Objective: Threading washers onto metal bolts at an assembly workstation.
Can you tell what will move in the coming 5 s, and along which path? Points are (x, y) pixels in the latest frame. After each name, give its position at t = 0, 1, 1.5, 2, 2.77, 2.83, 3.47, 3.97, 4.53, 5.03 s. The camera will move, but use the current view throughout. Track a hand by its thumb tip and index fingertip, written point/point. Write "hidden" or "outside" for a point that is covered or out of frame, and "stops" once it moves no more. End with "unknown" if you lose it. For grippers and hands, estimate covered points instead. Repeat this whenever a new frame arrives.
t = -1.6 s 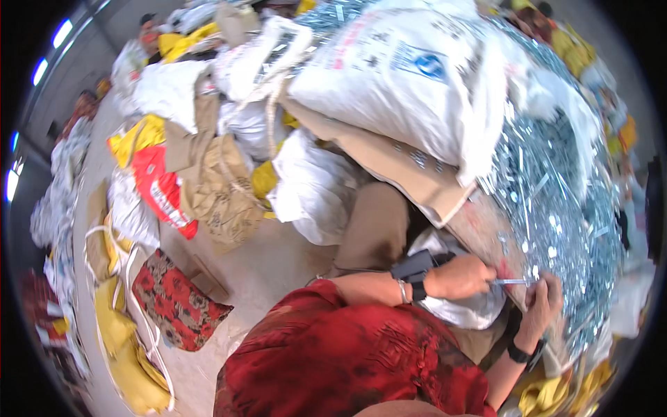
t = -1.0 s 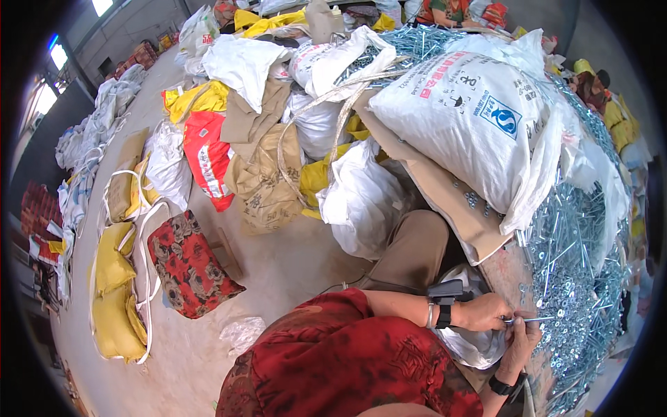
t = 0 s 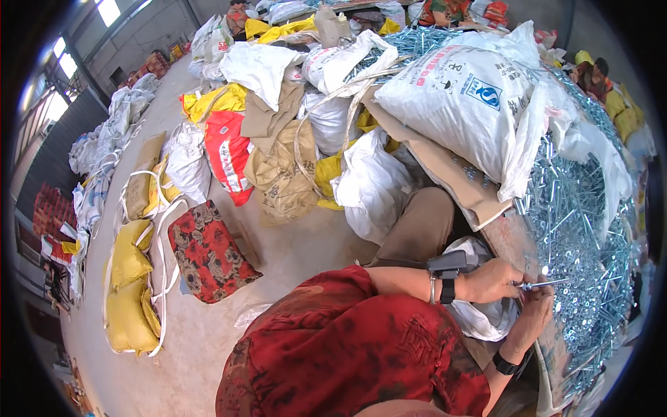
white woven sack of dark bolts: (480, 306) (480, 306) (480, 306) (480, 306) (468, 299) (472, 308) (464, 298) (458, 292) (464, 300) (457, 304)
long silver bolt: (540, 284) (534, 303) (537, 313) hidden hidden hidden hidden hidden hidden hidden
left hand: (515, 295)/(517, 286) (503, 307)/(500, 297) (501, 312)/(497, 303) (497, 325)/(496, 312) (451, 265)/(449, 256) (445, 258)/(441, 252) (440, 289)/(439, 289) (452, 256)/(452, 257) (453, 254)/(462, 250) (455, 251)/(464, 247)
right hand: (550, 294)/(540, 278) (540, 289)/(528, 298) (537, 297)/(530, 310) (521, 318)/(520, 307) (482, 315)/(486, 320) (480, 318)/(488, 323) (487, 315)/(490, 313) (492, 324)/(492, 320) (518, 320)/(519, 313) (490, 327)/(497, 323)

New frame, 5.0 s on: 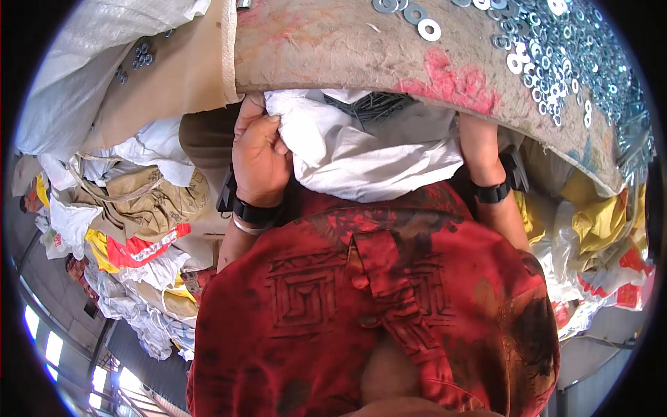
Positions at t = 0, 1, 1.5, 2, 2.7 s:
white woven sack of dark bolts: (367, 141) (362, 124) (361, 148) (378, 125) (370, 108)
left hand: (270, 112)/(273, 90) (344, 139)/(350, 125) (365, 177)/(378, 163) (387, 189)/(391, 174) (372, 137)/(372, 128)
right hand: (452, 101)/(459, 83) (391, 142)/(396, 126) (431, 158)/(430, 149) (411, 170)/(419, 157) (384, 140)/(382, 132)

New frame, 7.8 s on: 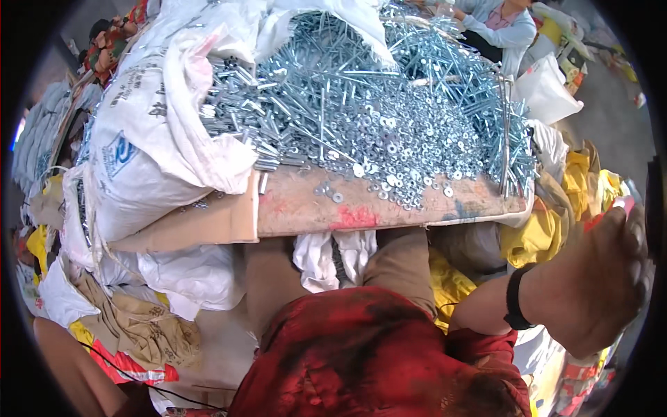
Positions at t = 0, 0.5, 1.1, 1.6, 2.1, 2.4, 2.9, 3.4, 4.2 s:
long silver bolt: hidden hidden hidden hidden (438, 142) (474, 195) (408, 215) (369, 196) (292, 230)
short silver metal sleeve: hidden hidden hidden (294, 249) (335, 226) (353, 222) (318, 211) (305, 227) (306, 255)
right hand: (605, 348)/(624, 298) (597, 323)/(620, 284) (403, 152)/(403, 150) (333, 143)/(333, 138) (423, 146)/(424, 142) (472, 188)/(478, 175) (469, 212)/(457, 203) (423, 182)/(409, 175) (357, 212)/(360, 212)

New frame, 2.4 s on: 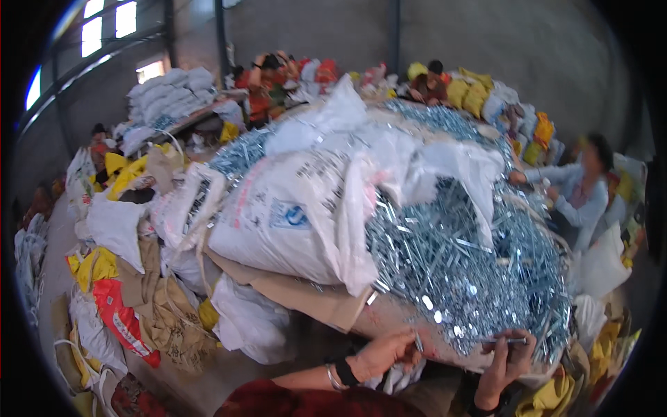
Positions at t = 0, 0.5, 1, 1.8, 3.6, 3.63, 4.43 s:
long silver bolt: (504, 341) (462, 343) (442, 327) (374, 332) (406, 352) (405, 354) (366, 338)
short silver metal sleeve: (418, 342) (402, 326) (390, 333) (376, 352) (383, 359) (382, 361) (356, 355)
flat silver washer: hidden hidden hidden hidden (433, 345) (431, 348) (358, 352)
left hand: (413, 332)/(428, 333) (391, 313)/(404, 318) (391, 321)/(411, 324) (381, 341)/(383, 346) (382, 364)/(374, 358) (382, 365)/(374, 359) (362, 362)/(357, 362)
right hand: (505, 336)/(511, 329) (497, 348)/(492, 342) (477, 327)/(470, 321) (421, 337)/(422, 338) (440, 343)/(432, 342) (438, 345)/(431, 344) (341, 369)/(346, 359)

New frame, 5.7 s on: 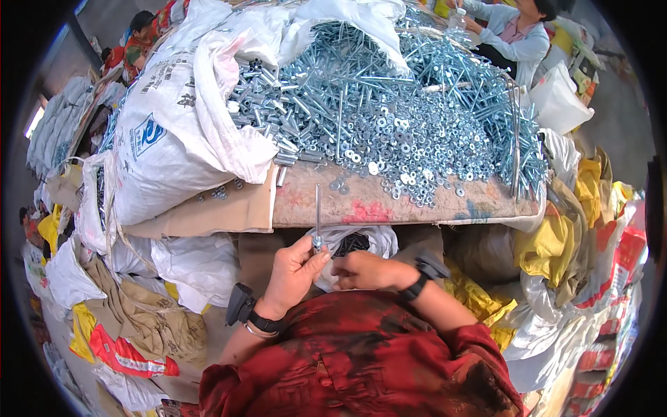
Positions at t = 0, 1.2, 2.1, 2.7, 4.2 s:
long silver bolt: (318, 219) (358, 240) (390, 248) (372, 229) (379, 248)
short silver metal sleeve: (317, 245) (349, 262) (379, 268) (364, 254) (353, 264)
flat silver washer: (317, 241) (350, 258) (381, 265) (366, 250) (355, 262)
left hand: (327, 255)/(325, 257) (355, 272)/(351, 275) (384, 279)/(376, 283) (369, 265)/(363, 271) (353, 274)/(343, 268)
right hand: (334, 284)/(336, 274) (481, 167)/(483, 163) (457, 175)/(457, 156) (455, 190)/(456, 188) (385, 244)/(382, 242)

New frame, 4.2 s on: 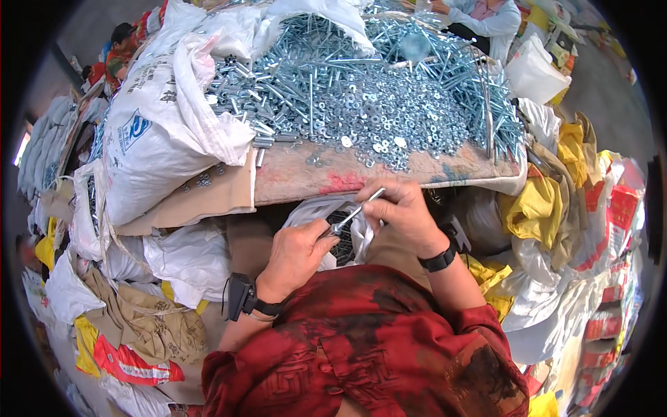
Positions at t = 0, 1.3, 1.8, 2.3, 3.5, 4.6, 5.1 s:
handful of short metal sleeves: hidden hidden hidden hidden (247, 147) (275, 210) (284, 223)
left hand: (335, 240)/(325, 235) (335, 235)/(322, 232) (319, 217)/(320, 208) (283, 139)/(282, 140) (264, 154)/(263, 149) (284, 208)/(290, 208) (277, 202)/(292, 204)
right hand: (362, 204)/(360, 204) (335, 198)/(345, 208) (348, 231)/(351, 219) (381, 151)/(384, 148) (380, 152)/(383, 149) (320, 140)/(316, 137) (323, 140)/(319, 135)

